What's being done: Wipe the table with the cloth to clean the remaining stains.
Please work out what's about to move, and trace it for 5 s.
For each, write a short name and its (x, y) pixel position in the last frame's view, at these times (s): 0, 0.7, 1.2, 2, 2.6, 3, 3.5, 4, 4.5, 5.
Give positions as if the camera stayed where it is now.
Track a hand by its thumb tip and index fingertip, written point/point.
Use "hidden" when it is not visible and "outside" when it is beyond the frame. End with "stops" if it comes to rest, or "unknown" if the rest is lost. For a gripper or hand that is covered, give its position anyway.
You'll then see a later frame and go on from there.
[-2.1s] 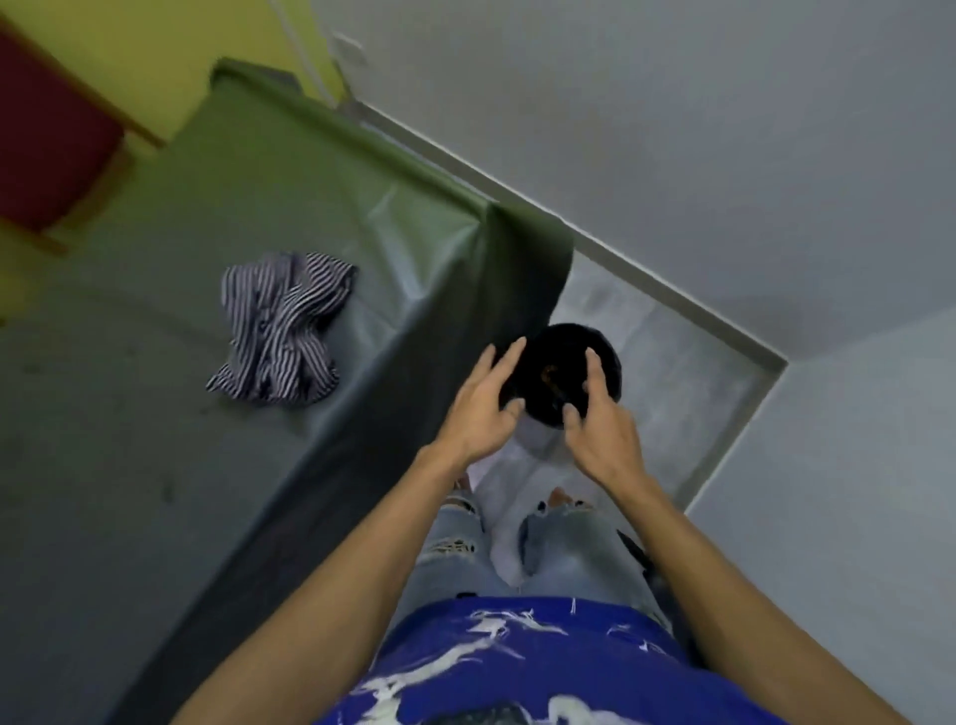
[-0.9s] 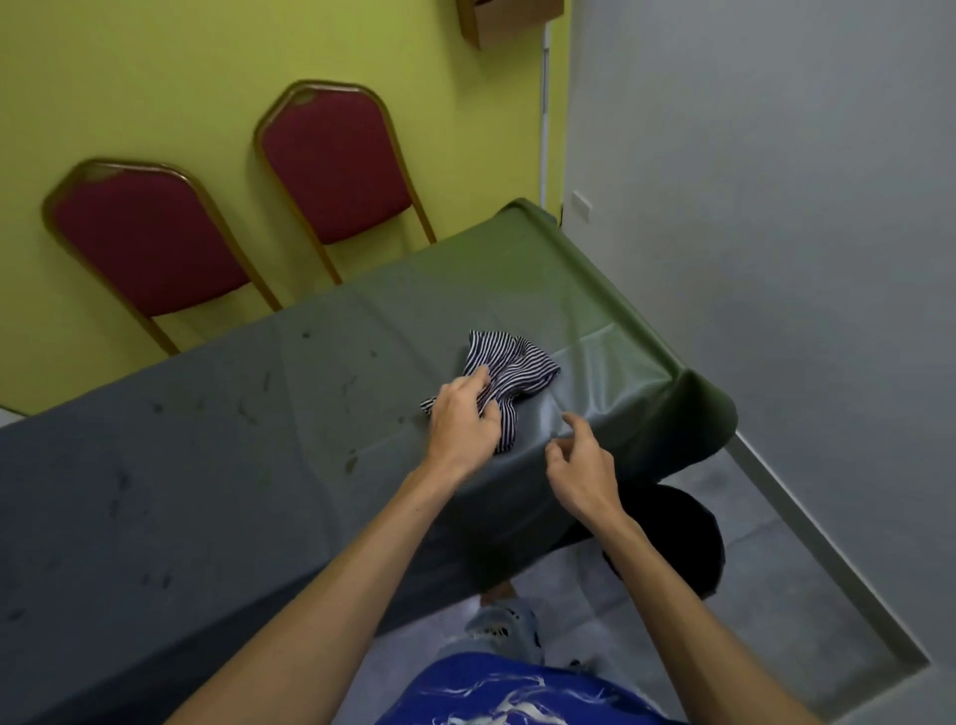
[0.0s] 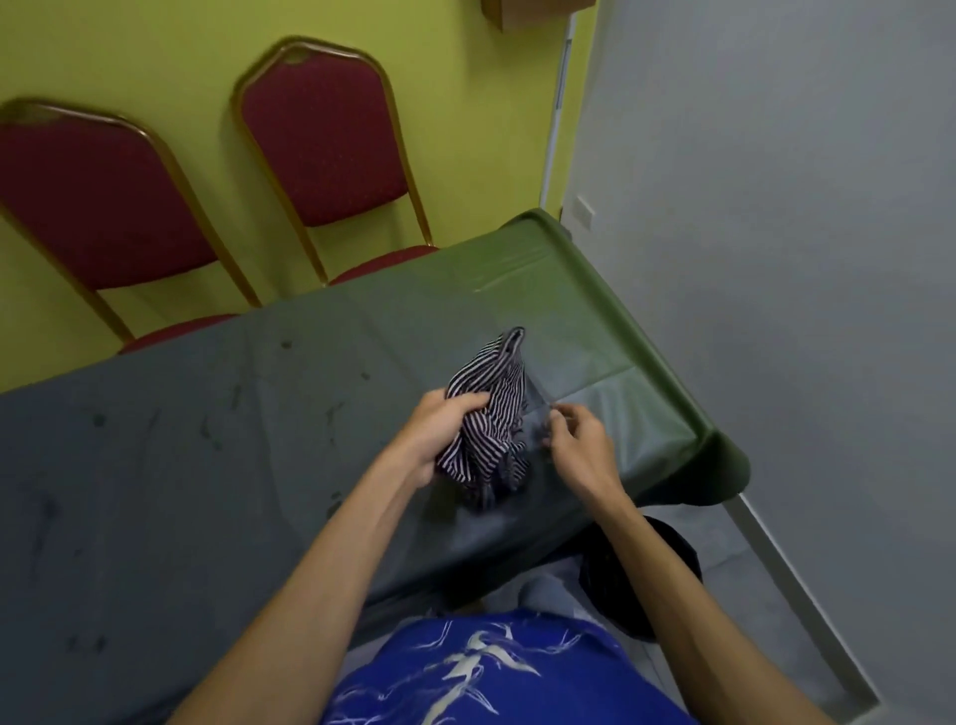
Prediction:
black and white striped cloth: (487, 422) (457, 453) (441, 445) (440, 447) (308, 540) (324, 531) (384, 449) (366, 461) (311, 514) (334, 387)
left hand: (487, 400)/(494, 398) (435, 439)/(425, 440) (356, 516)/(333, 499) (242, 561)/(217, 536) (240, 571)/(215, 540) (240, 573)/(216, 539) (239, 572)/(215, 538) (230, 572)/(214, 536) (276, 556)/(210, 546) (263, 548)/(215, 551)
right hand: (550, 410)/(544, 412) (478, 417)/(475, 409) (420, 460)/(428, 404) (387, 461)/(430, 402) (286, 548)/(291, 505) (307, 541)/(300, 495) (362, 443)/(378, 399) (363, 467)/(343, 431) (311, 560)/(267, 509) (339, 394)/(302, 374)

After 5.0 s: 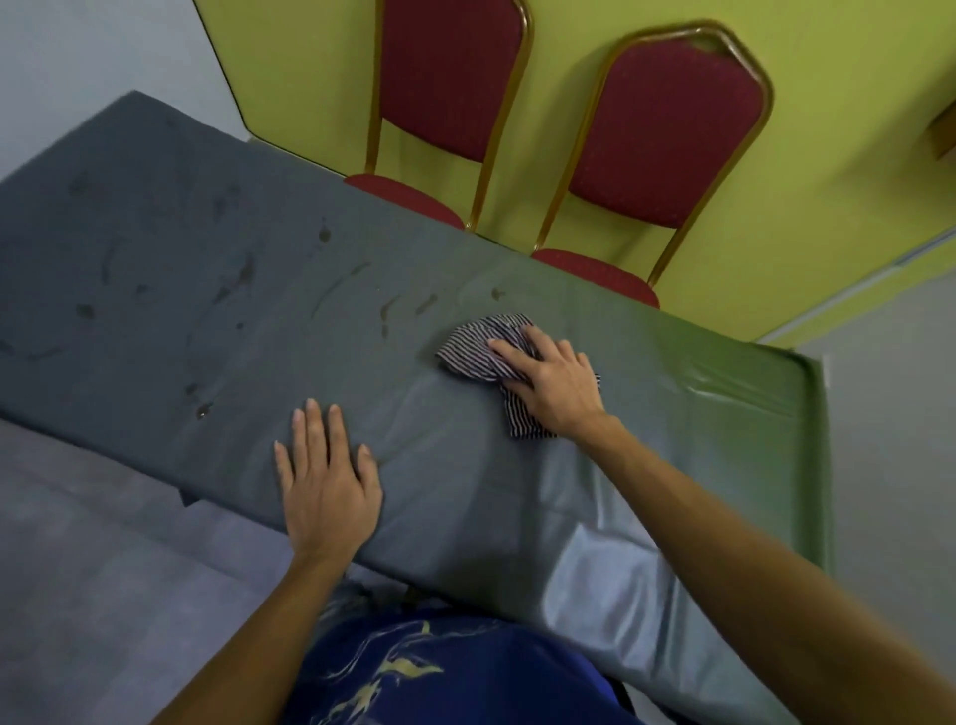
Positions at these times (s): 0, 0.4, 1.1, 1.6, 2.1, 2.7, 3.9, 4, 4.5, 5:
black and white striped cloth: (511, 371) (468, 382) (512, 270) (399, 365) (394, 315) (455, 245) (218, 415) (253, 365) (172, 412) (211, 363)
left hand: (359, 451)/(325, 416) (360, 452)/(327, 414) (362, 449)/(329, 411) (359, 451)/(328, 411) (345, 444)/(285, 420) (332, 444)/(271, 428) (153, 444)/(111, 418) (143, 437)/(110, 414) (164, 445)/(118, 413) (146, 447)/(107, 418)
right hand: (508, 378)/(497, 337) (454, 388)/(465, 344) (507, 261)/(507, 229) (406, 370)/(383, 344) (386, 305)/(385, 275) (459, 235)/(458, 203) (245, 420)/(208, 389) (283, 371)/(251, 339) (171, 441)/(158, 397) (202, 357)/(208, 319)

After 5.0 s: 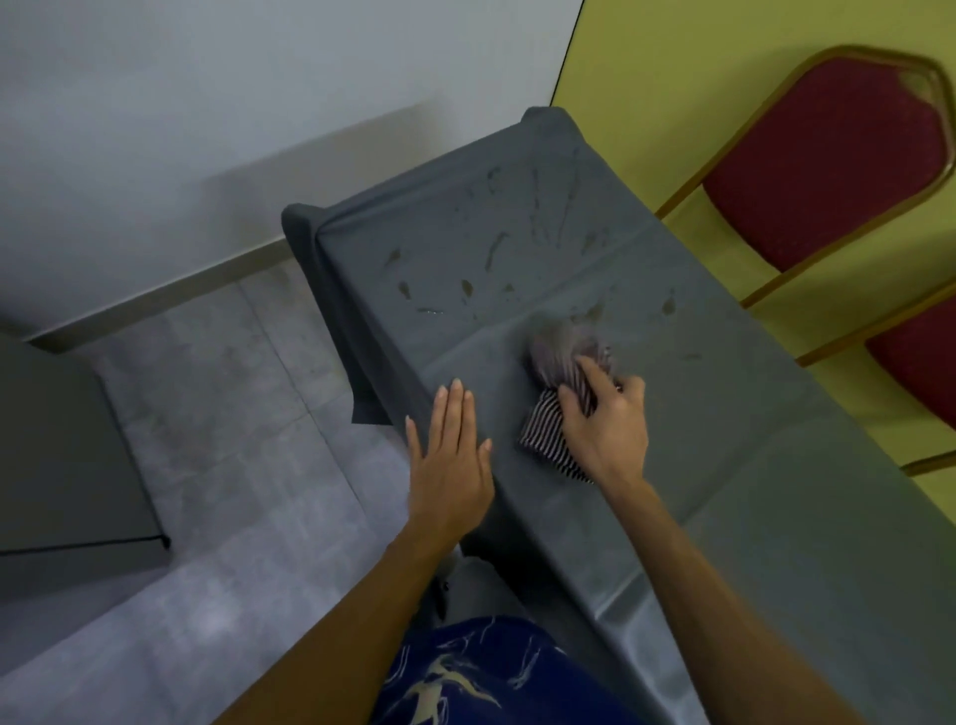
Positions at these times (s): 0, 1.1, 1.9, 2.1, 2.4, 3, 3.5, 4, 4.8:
black and white striped cloth: (565, 396) (552, 358) (708, 299) (698, 290) (674, 329) (520, 337) (504, 322) (438, 311) (407, 278)
left hand: (483, 438)/(461, 394) (451, 401)/(436, 364) (543, 370)/(531, 331) (545, 372)/(532, 332) (546, 372)/(532, 334) (446, 335)/(418, 303) (412, 335)/(378, 308) stops
right hand: (563, 390)/(580, 358) (563, 371)/(558, 328) (718, 308)/(724, 271) (707, 296)/(719, 265) (689, 343)/(685, 302) (528, 345)/(525, 308) (520, 335)/(506, 302) (429, 325)/(425, 290) (406, 287)/(397, 255)

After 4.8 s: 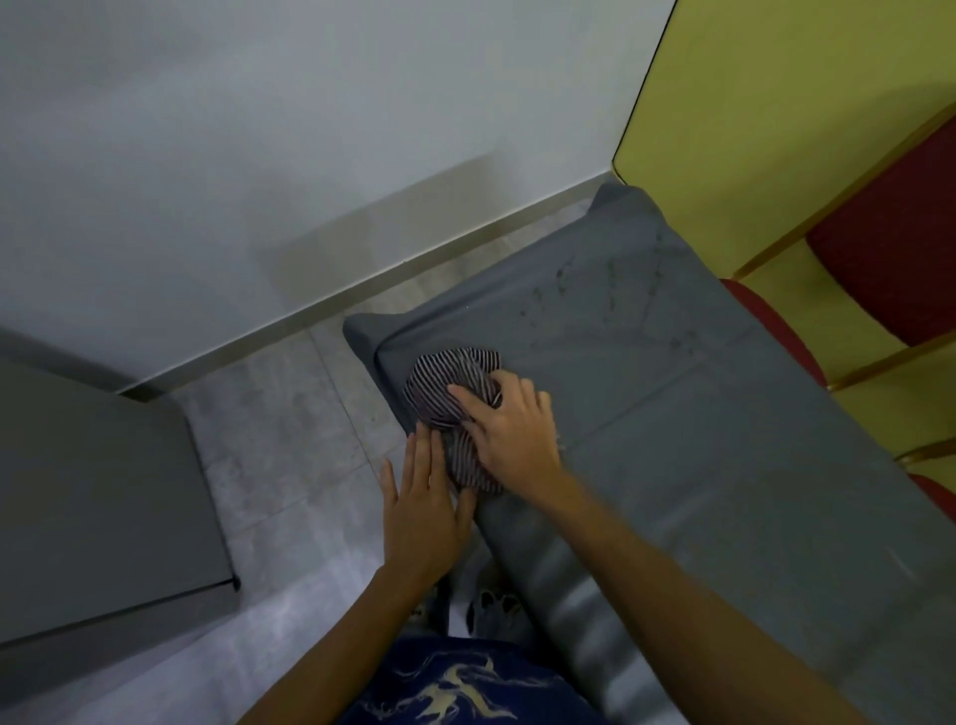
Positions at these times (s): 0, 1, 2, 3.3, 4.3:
black and white striped cloth: (466, 410) (482, 337) (548, 380) (431, 365) (518, 320)
left hand: (470, 481)/(433, 433) (475, 482)/(431, 428) (432, 425)/(419, 385) (406, 414)/(403, 383) (396, 411)/(398, 366)
right hand: (465, 419)/(456, 385) (482, 337)/(473, 307) (559, 380)/(558, 345) (421, 366)/(427, 321) (512, 298)/(512, 275)

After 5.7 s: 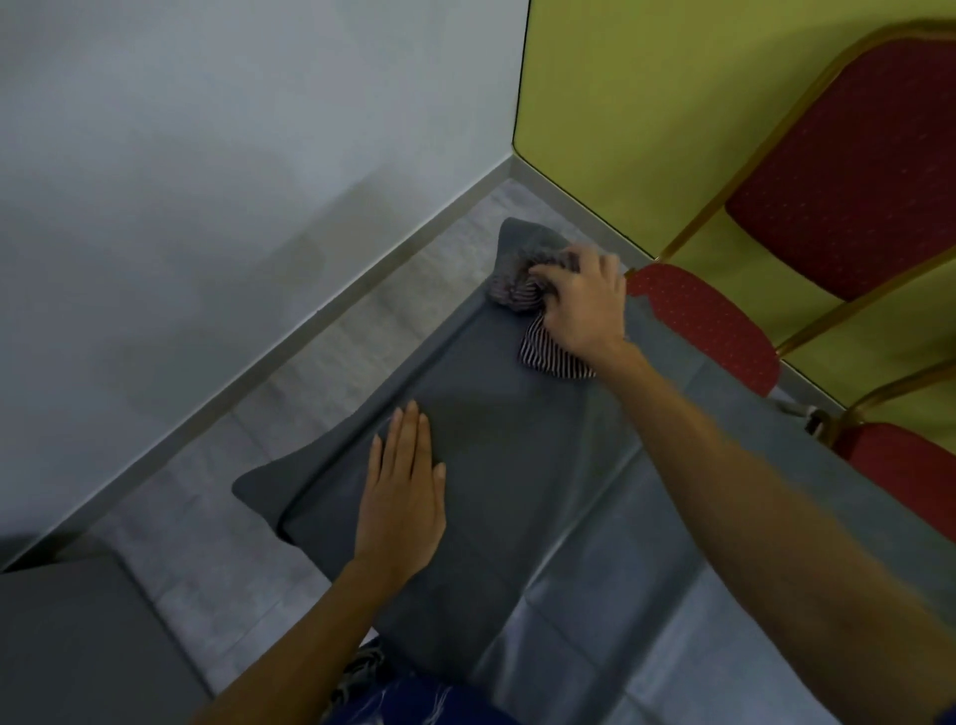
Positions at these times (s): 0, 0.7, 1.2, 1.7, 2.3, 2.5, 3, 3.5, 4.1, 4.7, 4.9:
black and white striped cloth: (544, 311) (493, 381) (618, 309) (670, 360) (625, 415) (708, 388) (528, 371) (538, 346) (721, 430) (804, 541) (576, 498)
left hand: (436, 463)/(412, 418) (476, 449)/(452, 400) (483, 442)/(454, 396) (482, 445)/(458, 398) (483, 446)/(456, 399) (481, 446)/(454, 399) (480, 447)/(456, 398) (480, 447)/(453, 399) stops
right hand: (554, 295)/(538, 271) (487, 387)/(485, 344) (625, 292)/(638, 256) (679, 351)/(681, 318) (639, 410)/(627, 373) (724, 380)/(735, 344) (532, 368)/(517, 331) (555, 341)/(552, 300) (738, 431)/(760, 392) (828, 538)/(868, 514) (597, 499)/(610, 456)

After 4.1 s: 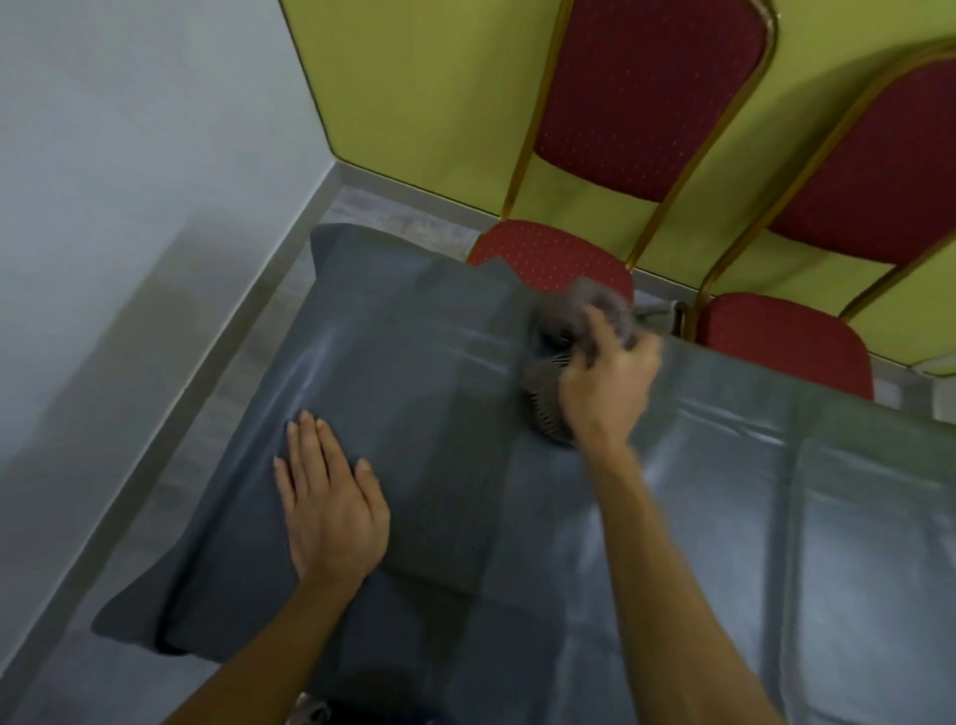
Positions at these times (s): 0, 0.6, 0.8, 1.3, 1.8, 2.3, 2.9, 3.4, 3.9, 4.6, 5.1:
black and white striped cloth: (571, 356) (670, 423) (463, 473) (684, 509) (349, 601) (431, 618) (579, 679) (554, 708) outside outside outside
left hand: (357, 466)/(315, 429) (358, 466)/(314, 431) (354, 470)/(314, 434) (312, 503)/(296, 445) (262, 600)/(236, 547) (261, 606)/(231, 552) (265, 603)/(232, 554) (424, 645)/(392, 583) (646, 704)/(610, 633) outside/(703, 672) outside/(708, 683)
right hand: (584, 350)/(589, 309) (685, 413)/(707, 379) (482, 465)/(478, 420) (698, 500)/(718, 459) (353, 606)/(344, 557) (449, 609)/(457, 559) (588, 684)/(602, 629) (575, 716)/(559, 652) outside/(729, 693) outside outside

